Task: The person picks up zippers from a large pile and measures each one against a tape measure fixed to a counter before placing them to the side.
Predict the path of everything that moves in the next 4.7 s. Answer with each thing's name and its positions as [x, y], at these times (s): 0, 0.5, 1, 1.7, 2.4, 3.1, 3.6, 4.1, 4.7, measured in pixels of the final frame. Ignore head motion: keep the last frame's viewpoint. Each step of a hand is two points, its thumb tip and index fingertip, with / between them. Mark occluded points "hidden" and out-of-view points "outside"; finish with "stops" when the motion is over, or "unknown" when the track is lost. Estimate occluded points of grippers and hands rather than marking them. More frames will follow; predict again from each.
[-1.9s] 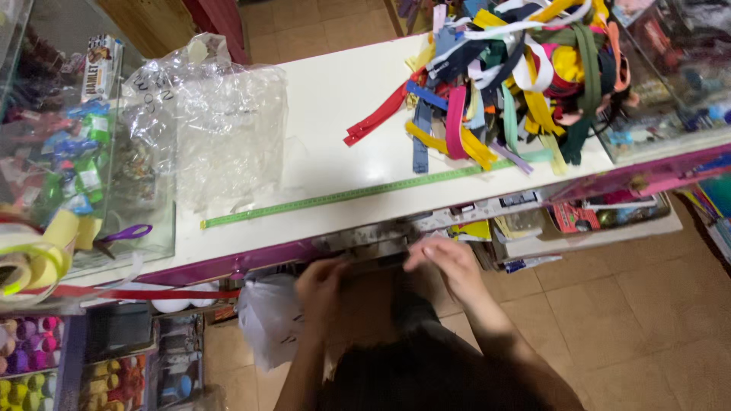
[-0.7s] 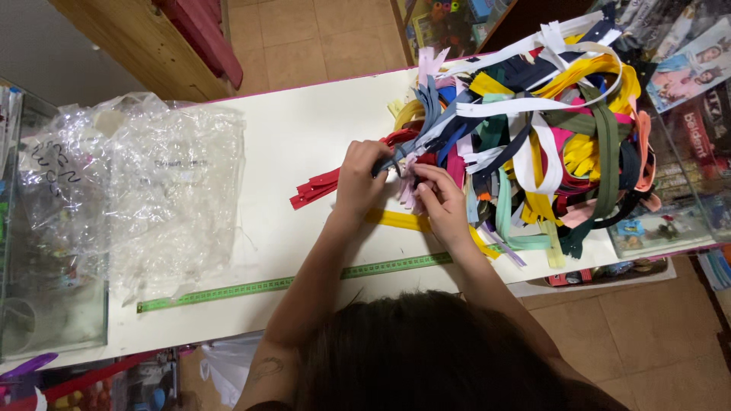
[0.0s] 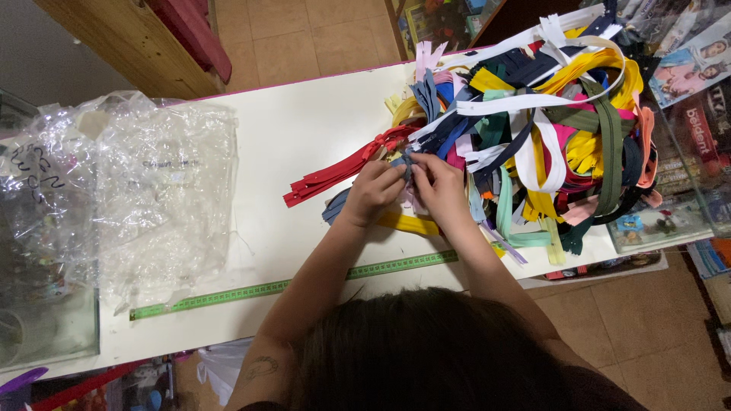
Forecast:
bundle of blue zippers: [402, 163] [403, 167] [411, 170] [400, 180] [390, 178] [402, 183] [408, 188] [422, 192] [404, 183]
left hand: [403, 176]/[399, 185] [412, 186]/[404, 192] [398, 195]/[386, 203] [369, 202]/[360, 212] [394, 187]/[390, 171] [393, 194]/[394, 185] [400, 204]/[399, 199] [402, 213]/[405, 210] [386, 194]/[389, 186]
right hand: [415, 167]/[410, 158] [414, 171]/[411, 165] [430, 162]/[429, 158] [433, 163]/[434, 161] [405, 181]/[398, 177] [412, 173]/[419, 176] [428, 158]/[432, 167] [439, 154]/[440, 164] [442, 153]/[442, 164]

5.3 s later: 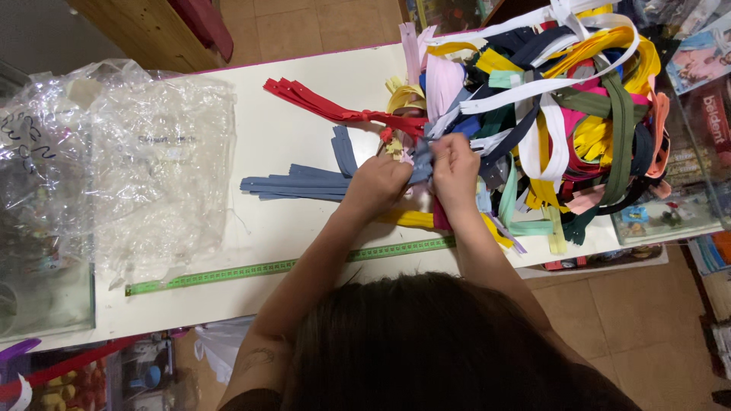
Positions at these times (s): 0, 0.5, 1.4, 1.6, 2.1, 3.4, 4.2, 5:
bundle of blue zippers: [409, 174] [382, 158] [315, 143] [360, 149] [412, 129] [366, 164] stops
single blue zipper: hidden hidden hidden hidden hidden hidden [274, 289] [285, 300]
left hand: [411, 180]/[407, 174] [387, 172]/[379, 163] [299, 148]/[300, 146] [352, 160]/[352, 158] [407, 131]/[400, 123] [313, 212]/[315, 197] [168, 306]/[172, 313] [195, 297]/[199, 303]
right hand: [445, 140]/[444, 147] [460, 130]/[468, 138] [451, 141]/[467, 138] [402, 169]/[418, 148] [445, 157]/[444, 135] [427, 160]/[412, 142] [375, 261]/[372, 269] [219, 300]/[223, 301]

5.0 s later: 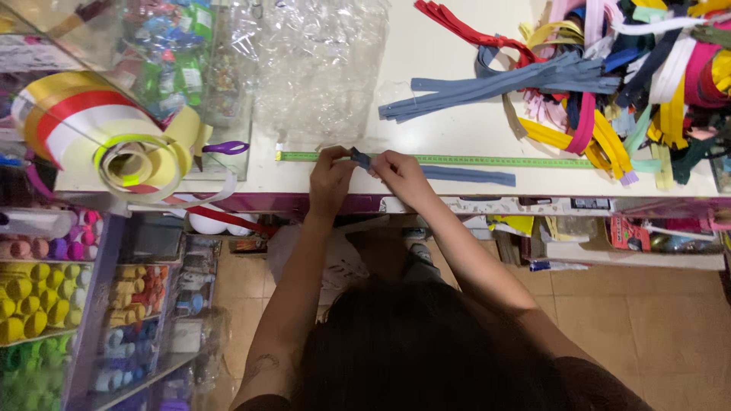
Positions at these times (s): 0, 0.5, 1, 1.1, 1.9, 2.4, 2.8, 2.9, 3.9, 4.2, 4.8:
single blue zipper: [432, 172] [437, 167] [433, 165] [434, 166] [401, 150] [411, 140] [412, 130] [410, 132] [424, 175] [404, 172] [377, 166]
left hand: [353, 158]/[356, 164] [362, 161]/[356, 153] [358, 151]/[356, 152] [352, 148]/[352, 151] [331, 145]/[324, 149] [470, 150]/[459, 138] [459, 142]/[456, 142] [453, 141]/[451, 143] [339, 166]/[339, 171] [327, 171]/[328, 175] [301, 165]/[294, 167]
right hand: [375, 163]/[373, 169] [367, 158]/[368, 166] [361, 163]/[363, 170] [363, 163]/[368, 171] [479, 148]/[481, 153] [474, 145]/[468, 141] [477, 148]/[474, 134] [481, 145]/[477, 138] [484, 181]/[477, 162] [482, 183]/[478, 178] [466, 182]/[456, 177]

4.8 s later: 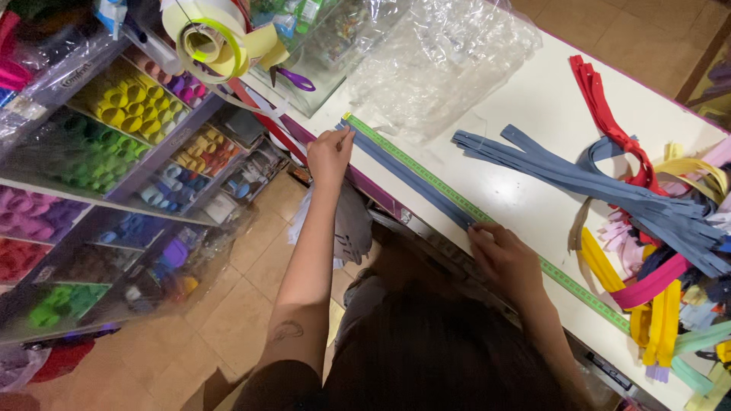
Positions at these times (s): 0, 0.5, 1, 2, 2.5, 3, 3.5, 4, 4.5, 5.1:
single blue zipper: [409, 177] [402, 173] [403, 172] [394, 167] [398, 169] [391, 162] [415, 171] [489, 203] [528, 235] [480, 148]
clear plastic bag: [440, 69] [440, 69] [440, 69] [440, 69] [440, 69] [440, 69] [440, 69] [440, 69] [434, 53] [456, 67]
left hand: [353, 134]/[348, 132] [345, 126]/[340, 122] [346, 125]/[340, 122] [342, 123]/[335, 120] [340, 122]/[332, 118] [360, 161]/[352, 136] [381, 183]/[381, 179] [449, 174]/[450, 170] [443, 69]/[435, 12] [407, 79]/[407, 63]
right hand: [474, 247]/[468, 236] [468, 238]/[464, 231] [471, 236]/[468, 226] [474, 235]/[470, 227] [473, 235]/[468, 227] [433, 227]/[436, 213] [403, 214]/[407, 209] [458, 206]/[465, 212] [509, 236]/[518, 242] [499, 159]/[493, 157]

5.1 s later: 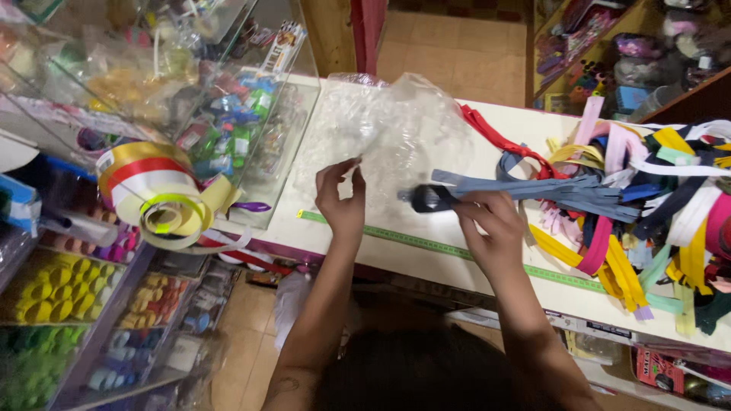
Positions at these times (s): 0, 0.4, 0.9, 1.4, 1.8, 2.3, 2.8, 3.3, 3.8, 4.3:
single blue zipper: [432, 199] [383, 187] [409, 170] [356, 167] stops
clear plastic bag: [388, 148] [385, 146] [387, 152] [391, 148] [374, 116] [348, 144] [353, 152] stops
left hand: [355, 170]/[353, 161] [355, 183]/[350, 177] [359, 182]/[357, 178] [357, 166]/[352, 164] [324, 131]/[318, 130] [281, 125]/[276, 114] [353, 191]/[345, 175] [468, 232]/[482, 216] [484, 204]/[484, 205] [502, 234]/[500, 230]
right hand: [458, 205]/[454, 206] [409, 184]/[404, 183] [392, 195]/[390, 171] [415, 190]/[410, 183] [476, 215]/[473, 210] [492, 224]/[491, 221] [482, 217]/[485, 202] [499, 226]/[496, 220] [521, 224]/[517, 218] [515, 207]/[521, 207]

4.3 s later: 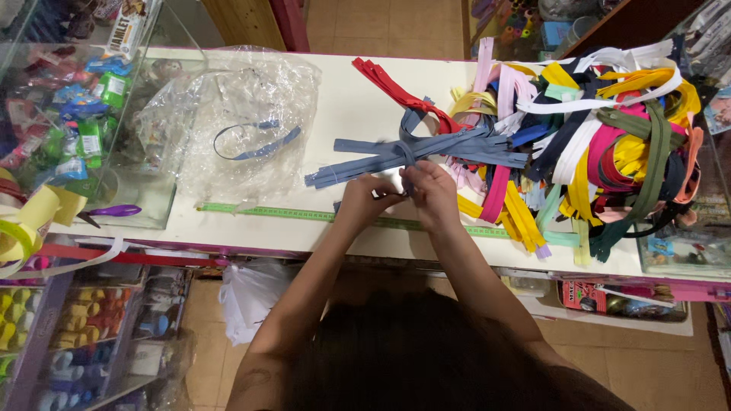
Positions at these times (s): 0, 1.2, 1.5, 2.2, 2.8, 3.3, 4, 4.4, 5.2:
single blue zipper: [405, 166] [426, 151] [438, 168] [334, 228] [362, 225] [370, 226] [372, 228] [311, 225] [310, 221]
left hand: [400, 196]/[398, 192] [388, 150]/[386, 138] [392, 153]/[389, 146] [293, 226]/[295, 228] [266, 241]/[268, 230] [278, 236]/[279, 229] [283, 228]/[281, 221] [226, 231]/[227, 225] [229, 218]/[220, 217]
right hand: [410, 166]/[417, 165] [452, 166]/[459, 152] [488, 150]/[506, 149] [386, 222]/[384, 216] [297, 247]/[297, 237] [292, 242]/[298, 233] [296, 235]/[296, 235] [323, 226]/[325, 225] [381, 215]/[383, 216]

